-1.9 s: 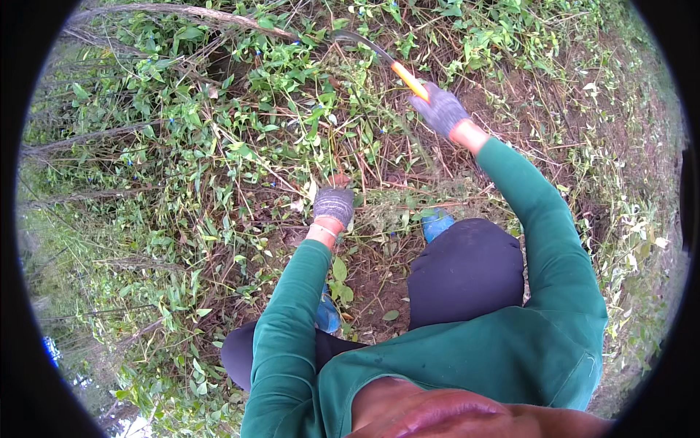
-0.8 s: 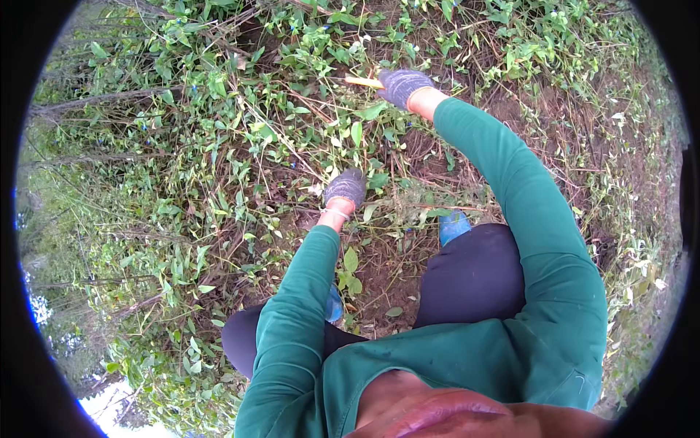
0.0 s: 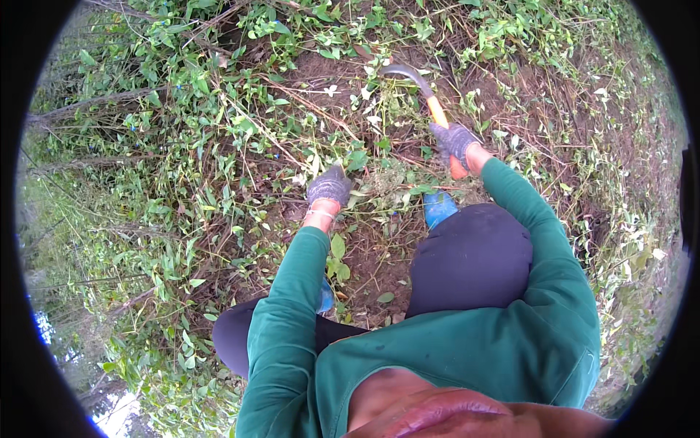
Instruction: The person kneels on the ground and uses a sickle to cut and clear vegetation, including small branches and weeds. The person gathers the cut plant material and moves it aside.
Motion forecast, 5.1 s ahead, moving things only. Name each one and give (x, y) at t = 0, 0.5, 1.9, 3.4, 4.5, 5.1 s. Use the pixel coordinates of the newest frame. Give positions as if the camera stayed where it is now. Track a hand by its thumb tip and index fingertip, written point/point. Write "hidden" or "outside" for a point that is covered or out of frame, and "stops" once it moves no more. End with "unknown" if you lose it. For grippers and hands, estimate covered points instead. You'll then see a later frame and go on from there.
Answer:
sickle with orange handle: (430, 96) (465, 119) (424, 92) (328, 139) (402, 157) (587, 197)
bunch of cut green weeds: (388, 184) (402, 188) (402, 188) (402, 188) (389, 171) (565, 150)
left hand: (346, 180)/(339, 175) (355, 165)/(344, 157) (328, 152)/(325, 148) (328, 179)/(318, 177) (370, 208)/(361, 193) (356, 161)/(350, 142)
right hand: (436, 131)/(439, 144) (461, 160)/(465, 167) (430, 124)/(442, 132) (356, 147)/(366, 137) (435, 169)/(441, 162) (582, 230)/(586, 231)

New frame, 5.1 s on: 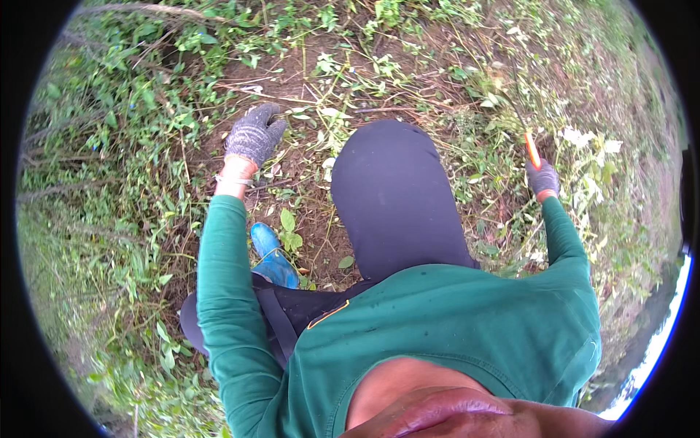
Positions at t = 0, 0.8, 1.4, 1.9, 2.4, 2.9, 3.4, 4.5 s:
sickle with orange handle: (526, 131) (420, 71) (205, 33) (214, 157) (232, 167) (189, 153) (133, 288) (179, 278)
bundle of dry brown branches: hidden hidden hidden hidden hidden (97, 329) (97, 329) (119, 317)
small thin twig: hidden hidden hidden (179, 293) (145, 338) (148, 279) hidden hidden
left hand: (284, 123)/(278, 110) (250, 229)/(239, 207) (224, 207)/(213, 186) (191, 306)/(180, 300) (157, 352)/(155, 348) (159, 292)/(152, 284) (141, 305)/(141, 334) (146, 289)/(150, 291)
right hand: (529, 163)/(535, 165) (529, 177)/(538, 175) (258, 81)/(269, 63) (261, 148)/(261, 122) (276, 151)/(275, 129) (222, 156)/(229, 140) (153, 291)/(163, 289) (216, 280)/(222, 263)

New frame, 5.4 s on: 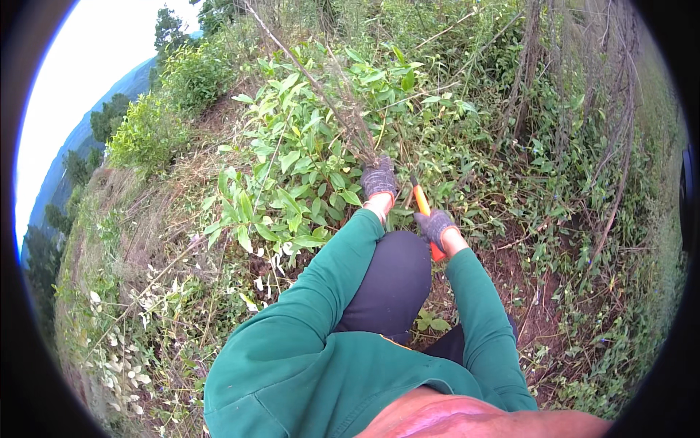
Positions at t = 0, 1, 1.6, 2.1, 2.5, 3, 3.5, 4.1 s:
sickle with orange handle: (417, 186) (518, 254) (502, 250) (500, 251) (504, 252) (503, 252) (503, 258) (441, 237)
bundle of dry brown branches: (355, 129) (396, 127) (143, 162) hidden hidden hidden hidden hidden
left hand: (387, 154)/(377, 162) (408, 169)/(402, 170) (179, 169)/(173, 157) (208, 194)/(196, 187) (283, 185)/(281, 175) (149, 192)/(137, 181) (396, 241)/(403, 226) (441, 217)/(451, 211)
right hand: (418, 215)/(428, 222) (490, 292)/(492, 296) (481, 282)/(484, 286) (480, 282)/(483, 286) (479, 287)/(481, 291) (477, 286)/(478, 291) (484, 300)/(486, 303) (431, 257)/(428, 266)

